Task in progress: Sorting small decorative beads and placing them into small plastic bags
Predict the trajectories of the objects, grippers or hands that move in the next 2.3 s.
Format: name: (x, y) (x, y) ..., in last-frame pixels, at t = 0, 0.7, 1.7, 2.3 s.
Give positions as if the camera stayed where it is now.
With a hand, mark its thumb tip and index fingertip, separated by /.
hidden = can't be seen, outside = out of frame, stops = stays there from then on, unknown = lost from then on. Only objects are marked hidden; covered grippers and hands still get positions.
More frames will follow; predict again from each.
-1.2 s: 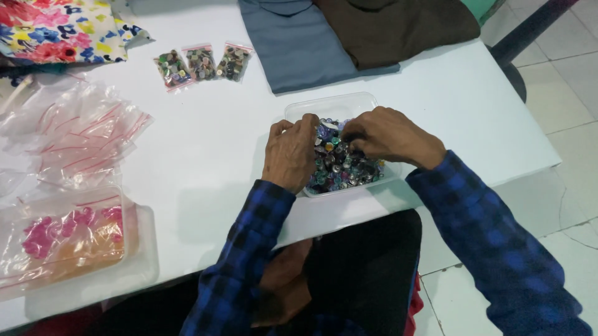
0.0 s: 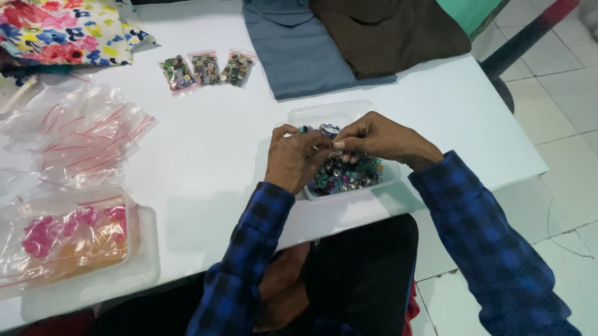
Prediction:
right hand: (337, 146)/(328, 149) (353, 135)/(346, 134) (354, 141)/(354, 130) (342, 128)/(331, 128)

